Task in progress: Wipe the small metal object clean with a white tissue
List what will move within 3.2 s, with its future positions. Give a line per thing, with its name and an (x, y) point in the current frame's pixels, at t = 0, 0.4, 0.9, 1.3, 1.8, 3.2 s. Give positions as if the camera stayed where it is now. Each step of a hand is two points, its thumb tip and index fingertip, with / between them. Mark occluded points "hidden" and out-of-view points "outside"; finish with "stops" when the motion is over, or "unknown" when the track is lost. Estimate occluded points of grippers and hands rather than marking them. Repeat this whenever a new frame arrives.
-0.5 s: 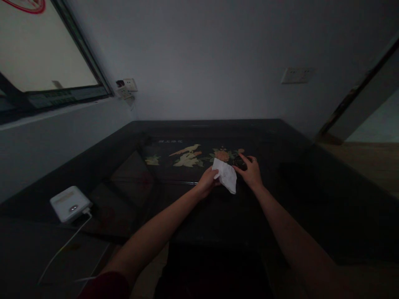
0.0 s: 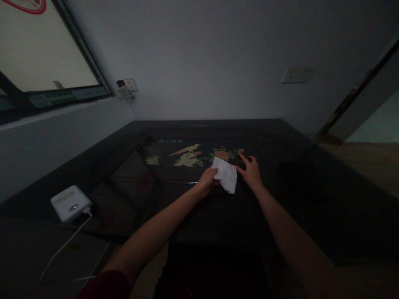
white tissue: (226, 174) (227, 176) (225, 174) (231, 171) (250, 187) (251, 188)
left hand: (219, 170)/(221, 169) (219, 169)/(221, 170) (218, 166)/(220, 167) (225, 168)/(225, 161) (237, 182)/(244, 174) (220, 203)/(216, 211)
right hand: (235, 166)/(239, 154) (237, 167)/(238, 155) (243, 159)/(250, 150) (242, 166)/(248, 165) (255, 184)/(253, 180) (220, 226)/(218, 227)

